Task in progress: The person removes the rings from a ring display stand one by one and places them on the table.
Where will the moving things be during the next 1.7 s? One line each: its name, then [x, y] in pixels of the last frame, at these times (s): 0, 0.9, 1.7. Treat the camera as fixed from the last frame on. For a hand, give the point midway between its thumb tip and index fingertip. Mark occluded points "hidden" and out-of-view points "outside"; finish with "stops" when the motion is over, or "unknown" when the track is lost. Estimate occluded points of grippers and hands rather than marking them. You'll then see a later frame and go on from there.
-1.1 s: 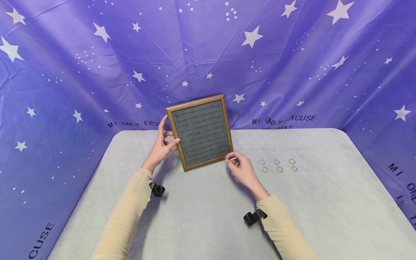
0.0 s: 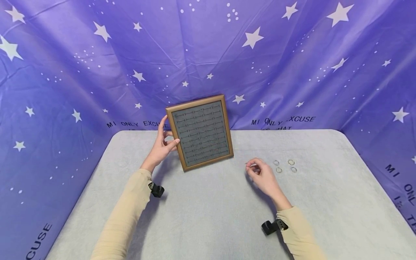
small metal ring: [247, 168] [265, 178] [267, 181]
right hand: [250, 169] [270, 178] [271, 180]

